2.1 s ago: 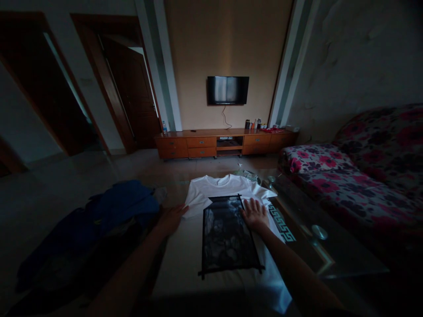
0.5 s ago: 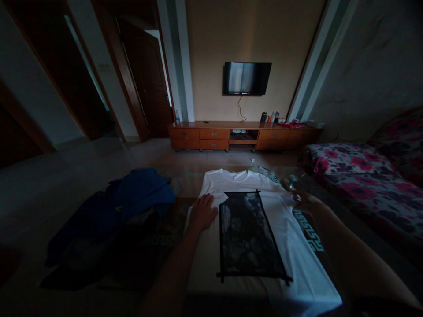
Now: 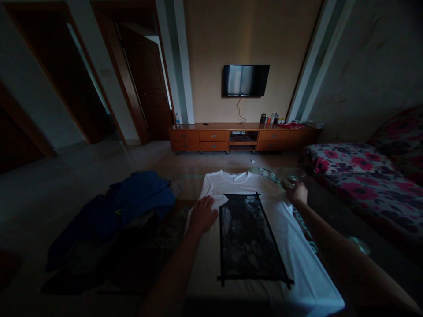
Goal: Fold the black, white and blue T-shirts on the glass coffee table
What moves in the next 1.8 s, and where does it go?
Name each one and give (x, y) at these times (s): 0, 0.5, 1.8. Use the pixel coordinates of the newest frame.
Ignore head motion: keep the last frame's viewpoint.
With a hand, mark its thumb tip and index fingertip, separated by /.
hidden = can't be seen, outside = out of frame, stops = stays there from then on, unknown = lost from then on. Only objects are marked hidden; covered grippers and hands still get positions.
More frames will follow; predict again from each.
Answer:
right hand: (283, 186)/(282, 180) (261, 199)/(260, 198) (282, 218)/(273, 208)

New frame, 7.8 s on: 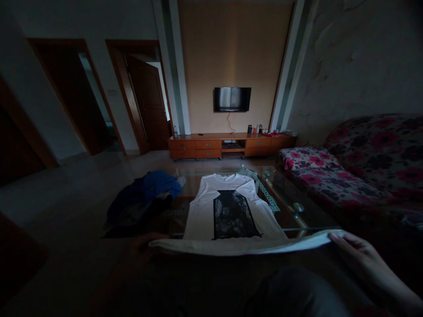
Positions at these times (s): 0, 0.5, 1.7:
white T-shirt with black print: (233, 220) (232, 207) (228, 207)
left hand: (163, 244)/(164, 239) (188, 191)/(188, 193) (207, 204)/(205, 197)
right hand: (331, 238)/(327, 241) (275, 189)/(278, 195) unknown

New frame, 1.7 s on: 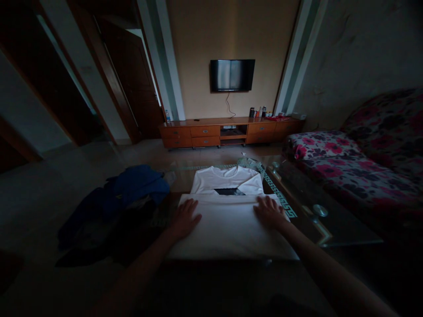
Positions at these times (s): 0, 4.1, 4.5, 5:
white T-shirt with black print: (229, 216) (220, 218) (220, 216) (223, 214)
left hand: (200, 214)/(198, 202) (161, 240)/(160, 238) (193, 204)/(194, 202) (203, 192)/(204, 191)

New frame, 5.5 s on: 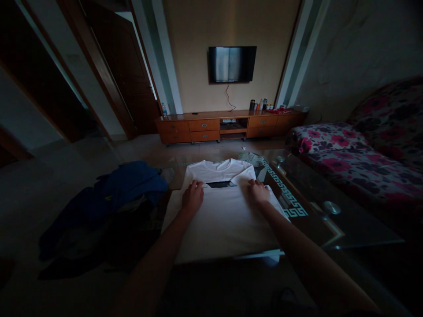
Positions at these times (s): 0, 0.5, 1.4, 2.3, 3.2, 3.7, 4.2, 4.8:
left hand: (202, 190)/(204, 185) (210, 206)/(210, 196) (188, 204)/(184, 194) (180, 235)/(177, 218) (189, 245)/(189, 227) (211, 233)/(210, 215) (186, 226)/(179, 214) (204, 212)/(199, 198)
right hand: (249, 186)/(248, 184) (210, 205)/(213, 194) (255, 197)/(260, 187) (278, 230)/(278, 211) (266, 229)/(269, 211) (214, 229)/(217, 211) unknown

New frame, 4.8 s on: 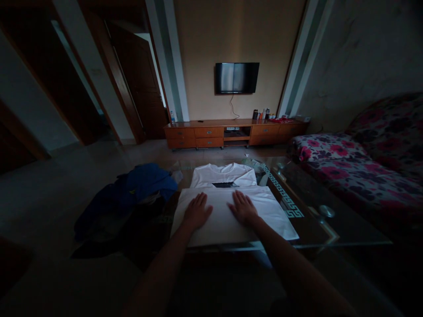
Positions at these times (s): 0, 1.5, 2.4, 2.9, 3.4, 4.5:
white T-shirt with black print: (229, 207) (227, 207) (229, 218) (228, 211) stops
left hand: (210, 207)/(206, 196) (195, 201)/(187, 191) (192, 212)/(183, 201) (194, 205)/(184, 195) (194, 206)/(185, 196) (196, 172)/(193, 168)
right hand: (231, 204)/(235, 194) (259, 198)/(265, 190) (263, 208)/(271, 198) (259, 200)/(266, 191) (259, 200)/(266, 191) (251, 171)/(252, 169)

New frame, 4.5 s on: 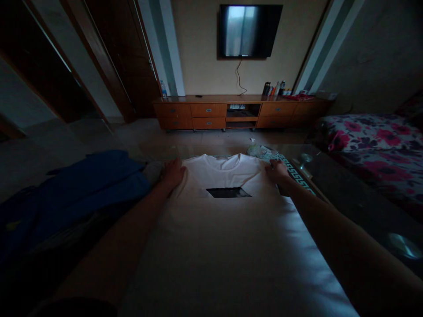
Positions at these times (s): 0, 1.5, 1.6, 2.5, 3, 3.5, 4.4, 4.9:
white T-shirt with black print: (231, 233) (241, 291) (241, 289) outside (245, 307) (243, 285) (236, 283) (236, 279)
left hand: (184, 166)/(179, 160) (177, 290)/(184, 274) (181, 288)/(186, 259) outside (138, 313)/(146, 298) (140, 286)/(141, 288) (160, 261)/(165, 239) (166, 253)/(175, 230)
right hand: (267, 166)/(269, 163) (297, 273)/(287, 241) (292, 274)/(284, 248) outside (343, 293)/(328, 273) unknown

